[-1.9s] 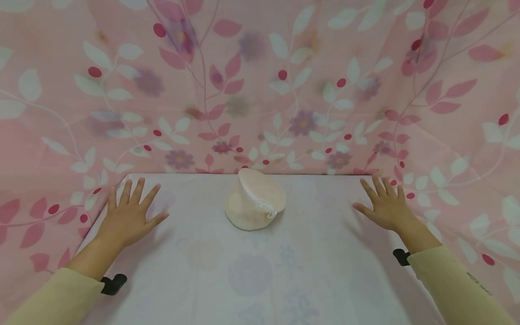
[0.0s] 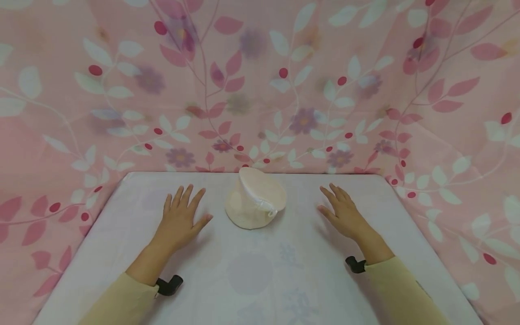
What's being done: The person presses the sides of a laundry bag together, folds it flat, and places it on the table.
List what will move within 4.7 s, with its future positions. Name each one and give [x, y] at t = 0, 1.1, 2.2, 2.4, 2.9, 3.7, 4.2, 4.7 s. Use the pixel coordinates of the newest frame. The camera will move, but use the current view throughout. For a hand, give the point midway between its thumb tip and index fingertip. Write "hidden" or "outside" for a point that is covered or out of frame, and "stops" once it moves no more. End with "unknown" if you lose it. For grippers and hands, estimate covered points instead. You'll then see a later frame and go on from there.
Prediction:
round white mesh laundry bag: [255, 199] [255, 199] [258, 198] [257, 198] [257, 197] [258, 193] [259, 192] [262, 191]
left hand: [205, 204] [230, 185] [245, 175] [243, 175] [240, 178] [238, 182] [238, 184] [245, 187]
right hand: [319, 198] [295, 192] [278, 190] [277, 190] [276, 187] [277, 182] [276, 179] [278, 177]

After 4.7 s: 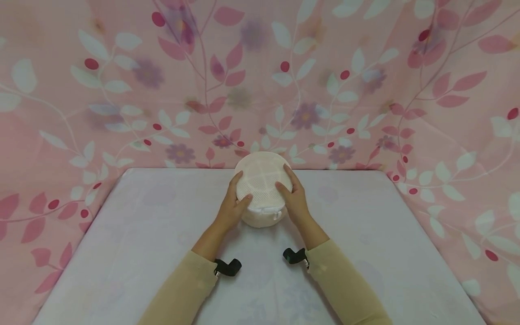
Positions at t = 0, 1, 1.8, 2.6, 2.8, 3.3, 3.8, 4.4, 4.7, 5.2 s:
left hand: [245, 183] [245, 183] [243, 184] [238, 185] [238, 185] [240, 188] [243, 189] [242, 190] [239, 191] [240, 194]
right hand: [279, 173] [279, 176] [278, 179] [274, 181] [273, 181] [274, 182] [276, 182] [277, 183] [276, 185] [277, 180]

